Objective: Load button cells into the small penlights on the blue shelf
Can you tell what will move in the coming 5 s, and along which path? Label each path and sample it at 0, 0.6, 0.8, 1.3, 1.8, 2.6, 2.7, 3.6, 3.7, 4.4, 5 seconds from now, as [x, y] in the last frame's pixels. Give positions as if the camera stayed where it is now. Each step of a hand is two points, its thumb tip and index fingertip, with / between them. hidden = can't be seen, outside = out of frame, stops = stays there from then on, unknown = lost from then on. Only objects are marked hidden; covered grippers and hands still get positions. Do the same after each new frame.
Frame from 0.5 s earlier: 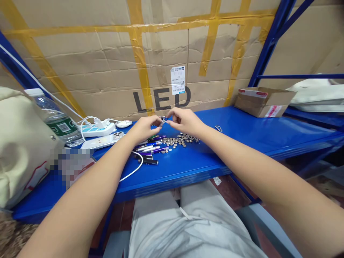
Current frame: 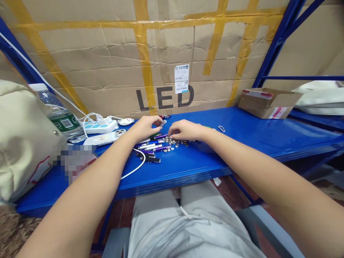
silver button cell: hidden hidden hidden [171, 142] [172, 123] [170, 124] [170, 124] hidden hidden hidden hidden
right hand: [174, 136]/[169, 139] [174, 147]/[172, 148] [174, 147]/[172, 148] [176, 145]/[174, 146] [174, 124]/[174, 124] [174, 123]/[171, 126] [174, 124]/[170, 127] [173, 137]/[171, 139] [173, 137]/[169, 139] [174, 134]/[171, 134] [183, 122]/[181, 121]

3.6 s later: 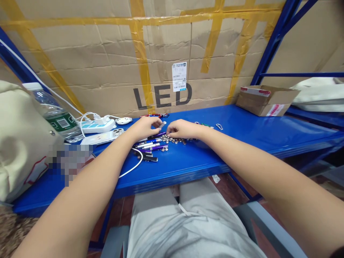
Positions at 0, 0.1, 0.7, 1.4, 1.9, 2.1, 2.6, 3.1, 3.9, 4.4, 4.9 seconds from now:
silver penlight body: [162, 125] [163, 125] [163, 126] [163, 125] [163, 125] [164, 127] [164, 126] [164, 123] [164, 120] [166, 115] [166, 116]
small silver penlight end cap: hidden hidden hidden hidden [179, 125] [172, 121] [167, 122] [165, 116] [169, 116] [171, 113] [172, 115]
left hand: [160, 129]/[163, 127] [160, 129]/[163, 127] [161, 130]/[163, 127] [162, 130]/[163, 126] [161, 130]/[163, 127] [163, 131]/[164, 128] [162, 130]/[165, 127] [165, 130]/[166, 127] [164, 122]/[167, 120] [166, 116]/[167, 115] [163, 118]/[166, 115]
right hand: [171, 135]/[169, 138] [171, 136]/[167, 137] [172, 132]/[169, 132] [181, 120]/[179, 120] [181, 126]/[180, 125] [173, 123]/[172, 123] [167, 124]/[170, 128] [166, 121]/[166, 123] [169, 116]/[172, 117] [171, 110]/[173, 113] [169, 113]/[175, 120]

